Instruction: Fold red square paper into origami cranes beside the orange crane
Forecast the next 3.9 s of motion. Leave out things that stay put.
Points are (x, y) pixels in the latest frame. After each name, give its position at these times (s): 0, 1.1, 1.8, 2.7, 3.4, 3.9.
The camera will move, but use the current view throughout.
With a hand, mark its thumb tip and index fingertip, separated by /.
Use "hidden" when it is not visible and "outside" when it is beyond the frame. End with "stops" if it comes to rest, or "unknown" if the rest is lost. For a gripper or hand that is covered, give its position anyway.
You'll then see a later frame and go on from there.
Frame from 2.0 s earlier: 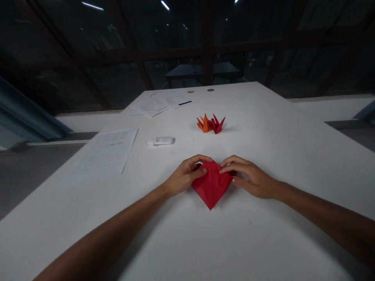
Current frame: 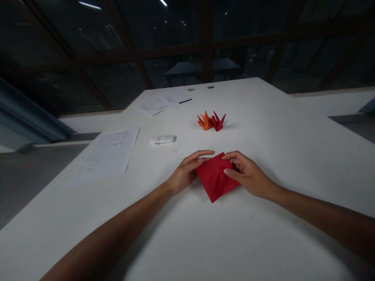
red origami paper: (216, 177) (225, 182) (221, 184) stops
left hand: (205, 161)/(214, 154) (209, 178)/(216, 172) (218, 174)/(217, 165) (218, 175)/(214, 172) (219, 176)/(217, 168) (220, 174)/(218, 170)
right hand: (224, 170)/(222, 161) (226, 166)/(223, 166) (223, 178)/(218, 166) (224, 174)/(223, 175) (228, 172)/(224, 174) (222, 172)/(220, 174)

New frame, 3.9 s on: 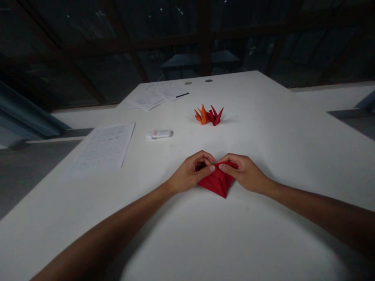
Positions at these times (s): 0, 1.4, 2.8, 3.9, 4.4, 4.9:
red origami paper: (218, 179) (220, 176) (211, 168) (217, 167) (218, 169) (221, 172)
left hand: (217, 168)/(215, 164) (215, 165)/(207, 175) (208, 154)/(208, 158) (207, 159)/(205, 142) (208, 167)/(209, 160) (213, 167)/(209, 161)
right hand: (219, 166)/(217, 168) (221, 159)/(218, 164) (221, 167)/(232, 168) (228, 159)/(222, 157) (227, 156)/(223, 157) (226, 156)/(223, 156)

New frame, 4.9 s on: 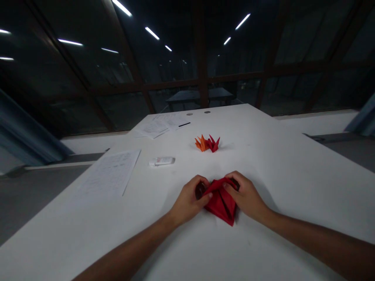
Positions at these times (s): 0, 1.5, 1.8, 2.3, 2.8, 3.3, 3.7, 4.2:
red origami paper: (221, 200) (212, 202) (212, 202) (216, 202) (216, 201) (214, 197) stops
left hand: (213, 194)/(209, 188) (200, 179)/(199, 181) (200, 181)/(203, 180) (204, 190)/(202, 191) (204, 192)/(202, 190) (200, 183)/(198, 181) (201, 183)/(199, 182) (201, 185)/(200, 184)
right hand: (225, 183)/(223, 183) (220, 209)/(219, 203) (222, 206)/(219, 207) (222, 201)/(225, 209) (223, 199)/(225, 204) (225, 195)/(227, 202) (225, 193)/(225, 197) (225, 194)/(216, 188)

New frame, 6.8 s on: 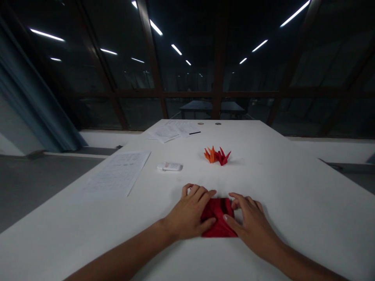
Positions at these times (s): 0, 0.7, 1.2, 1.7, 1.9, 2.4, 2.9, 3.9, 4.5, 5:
red origami paper: (219, 217) (219, 212) (218, 213) (223, 211) (222, 211) (219, 216) (222, 225) (222, 236) (215, 234) (216, 234)
left hand: (214, 221)/(217, 194) (210, 209)/(212, 209) (206, 228)/(210, 223) (209, 233)/(220, 221) (213, 238)/(221, 222) (211, 213)/(214, 188) (213, 224)/(221, 209) (213, 233)/(222, 220) (210, 231)/(222, 217) (212, 234)/(221, 221)
right hand: (228, 214)/(228, 195) (227, 214)/(227, 215) (231, 225)/(227, 232) (235, 210)/(230, 202) (234, 206)/(231, 198) (231, 214)/(226, 210) (233, 211)/(229, 203) (228, 216)/(230, 221) (223, 241)/(216, 232) (219, 267)/(220, 245)

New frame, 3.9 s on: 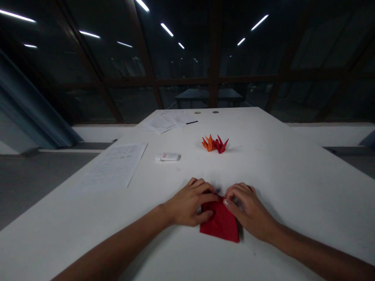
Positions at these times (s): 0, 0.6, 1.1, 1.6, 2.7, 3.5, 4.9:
red origami paper: (220, 219) (214, 217) (214, 217) (216, 216) (220, 214) (214, 207) (214, 210)
left hand: (212, 217)/(220, 204) (209, 215)/(220, 202) (211, 218)/(220, 206) (208, 237)/(223, 205) (217, 217)/(210, 213) (213, 212)/(216, 192) (214, 214)/(221, 209)
right hand: (226, 200)/(228, 205) (221, 223)/(215, 216) (218, 246)/(219, 227) (233, 238)/(218, 229) (224, 217)/(216, 202) (222, 223)/(217, 223) (222, 237)/(215, 226)

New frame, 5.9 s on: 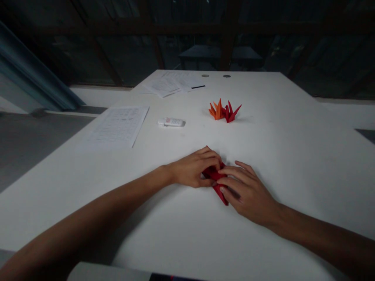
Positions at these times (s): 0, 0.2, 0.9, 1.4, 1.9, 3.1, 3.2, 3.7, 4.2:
red origami paper: (217, 180) (217, 180) (218, 180) (219, 180) (219, 178) (216, 168) stops
left hand: (216, 185)/(221, 175) (216, 185)/(222, 176) (210, 171)/(224, 169) (212, 197)/(221, 176) (210, 187)/(221, 174) (214, 152)/(208, 154) (213, 148)/(209, 154) (210, 150)/(207, 155) (213, 154)/(211, 145)
right hand: (224, 187)/(218, 184) (224, 187)/(217, 181) (226, 186)/(221, 169) (234, 177)/(227, 167) (231, 171)/(227, 163) (230, 178)/(222, 164) (227, 179)/(220, 166) (221, 187)/(216, 171) (223, 186)/(222, 178)

